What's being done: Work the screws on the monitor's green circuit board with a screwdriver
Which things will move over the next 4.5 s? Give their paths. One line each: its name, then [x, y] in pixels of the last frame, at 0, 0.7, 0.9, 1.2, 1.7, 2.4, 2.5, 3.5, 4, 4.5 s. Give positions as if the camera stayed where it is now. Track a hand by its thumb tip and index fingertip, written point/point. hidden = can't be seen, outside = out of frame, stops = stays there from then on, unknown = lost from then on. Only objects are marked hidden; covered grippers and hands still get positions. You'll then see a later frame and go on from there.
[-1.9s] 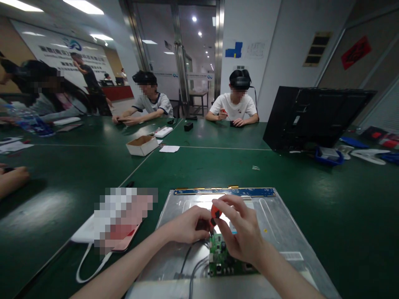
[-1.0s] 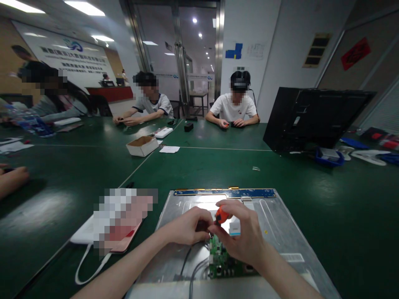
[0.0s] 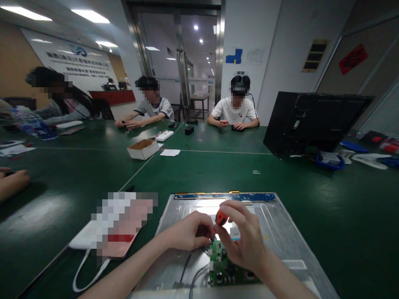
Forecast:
orange and black screwdriver: [221, 220] [219, 218] [223, 221] [218, 218] [218, 217] [214, 214] [215, 216] [221, 217] [220, 214] [221, 212]
right hand: [222, 226]/[218, 211] [223, 227]/[218, 207] [219, 225]/[221, 208] [223, 225]/[216, 205] [223, 225]/[216, 206] [207, 216]/[214, 214] [210, 218]/[214, 215] [219, 220]/[216, 209] [215, 219]/[214, 211] [215, 217]/[216, 210]

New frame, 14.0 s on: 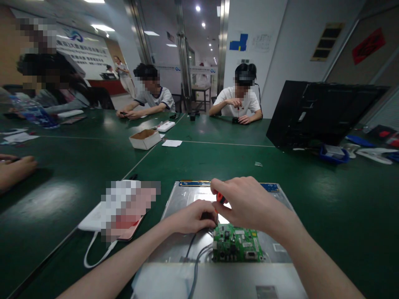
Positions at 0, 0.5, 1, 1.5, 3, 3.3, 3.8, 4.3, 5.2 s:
orange and black screwdriver: [220, 200] [220, 201] [221, 202] [219, 202] [221, 204] [220, 203] [220, 203] [223, 203] [225, 209]
right hand: [219, 202]/[217, 199] [219, 204]/[219, 201] [216, 205]/[219, 201] [219, 207]/[216, 202] [221, 209]/[215, 203] [220, 208]/[217, 203] [220, 210]/[216, 202] [223, 209]/[220, 203] [220, 212]/[220, 198]

